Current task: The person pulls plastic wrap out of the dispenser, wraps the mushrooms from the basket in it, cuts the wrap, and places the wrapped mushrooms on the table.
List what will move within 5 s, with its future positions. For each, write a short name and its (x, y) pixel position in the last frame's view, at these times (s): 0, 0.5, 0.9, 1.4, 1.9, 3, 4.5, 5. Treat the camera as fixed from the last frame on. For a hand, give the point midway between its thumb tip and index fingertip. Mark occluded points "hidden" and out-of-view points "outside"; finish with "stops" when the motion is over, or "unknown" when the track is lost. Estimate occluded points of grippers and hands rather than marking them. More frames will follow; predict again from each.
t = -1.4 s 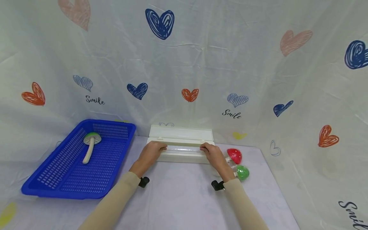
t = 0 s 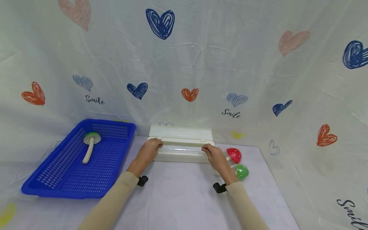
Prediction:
clear plastic wrap sheet: (182, 149) (182, 150) (183, 151) (183, 151) (183, 151) (184, 156) (185, 162) (184, 168)
left hand: (159, 147) (159, 147) (157, 151) (158, 150) (155, 154) (156, 165) (156, 175) (155, 185)
right hand: (200, 151) (202, 152) (203, 156) (204, 156) (205, 158) (209, 166) (212, 173) (210, 186)

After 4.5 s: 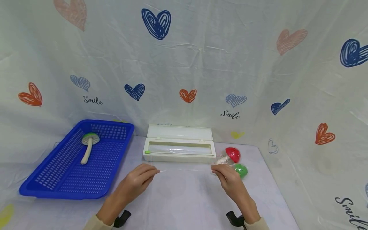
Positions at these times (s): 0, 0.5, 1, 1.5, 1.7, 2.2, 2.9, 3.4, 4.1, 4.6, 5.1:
clear plastic wrap sheet: (183, 162) (182, 168) (182, 169) (183, 169) (182, 171) (180, 175) stops
left hand: (154, 175) (153, 185) (152, 185) (152, 184) (154, 188) (153, 197) (149, 203) (136, 178) (97, 132) (90, 136) (81, 151)
right hand: (211, 173) (208, 185) (209, 187) (211, 185) (211, 189) (203, 196) (207, 192) stops

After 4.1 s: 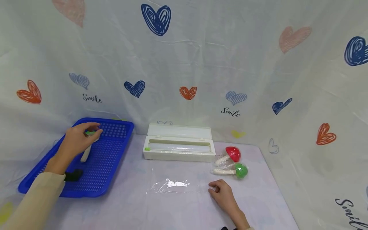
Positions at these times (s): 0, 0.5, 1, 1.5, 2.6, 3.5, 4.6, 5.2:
green-capped toy mushroom: (88, 146) (88, 146) (89, 143) hidden (123, 125) (170, 151) (189, 173) (188, 174)
left hand: (96, 130) (89, 134) (80, 149) unknown
right hand: (208, 191) (208, 191) (208, 191) (208, 190) (208, 193) (208, 194) (207, 189) (203, 174)

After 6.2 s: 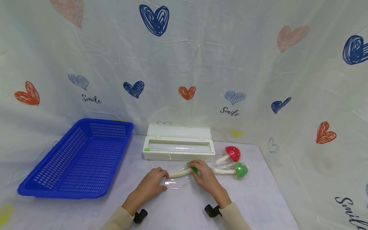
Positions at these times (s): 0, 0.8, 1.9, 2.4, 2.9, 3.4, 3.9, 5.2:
green-capped toy mushroom: (184, 172) (185, 171) (184, 167) (185, 167) (185, 167) (184, 163) (183, 156) (184, 149)
clear plastic wrap sheet: (177, 172) (177, 169) (179, 166) (181, 165) (180, 165) (180, 161) (180, 155) (181, 149)
left hand: (165, 187) (159, 173) (170, 175) (168, 172) (168, 173) (167, 167) (168, 159) (167, 154)
right hand: (188, 171) (188, 171) (192, 166) (197, 168) (195, 164) (195, 163) (192, 159) (191, 151)

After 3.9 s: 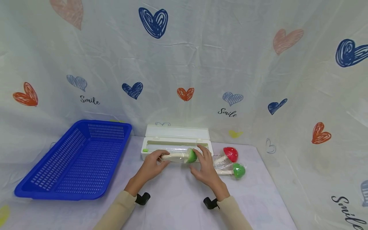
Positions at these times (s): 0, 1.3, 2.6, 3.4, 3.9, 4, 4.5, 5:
green-capped toy mushroom: (182, 157) (181, 149) (184, 142) (185, 142) (186, 142) (186, 142) (185, 163) (182, 175)
clear plastic wrap sheet: (179, 155) (176, 148) (181, 140) (181, 140) (182, 138) (182, 138) (179, 157) (177, 170)
left hand: (167, 159) (166, 154) (167, 150) (167, 150) (168, 150) (168, 151) (167, 171) (163, 184)
right hand: (190, 159) (189, 151) (192, 148) (194, 147) (195, 147) (196, 148) (195, 168) (191, 179)

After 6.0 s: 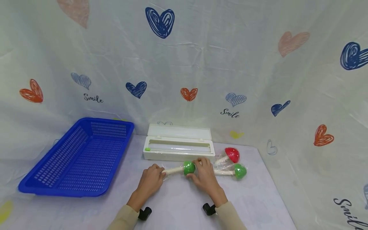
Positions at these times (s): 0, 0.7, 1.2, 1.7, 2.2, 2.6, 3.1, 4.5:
clear plastic wrap sheet: (178, 168) (164, 164) stops
small green slide cutter: (148, 149) (148, 149) (148, 149) (148, 149) (147, 148) (147, 149) (148, 149) (156, 150)
left hand: (162, 173) (150, 159) (147, 148) (150, 150) stops
right hand: (188, 171) (187, 164) (174, 149) (155, 147) (146, 150) (146, 150) (148, 151) (155, 151)

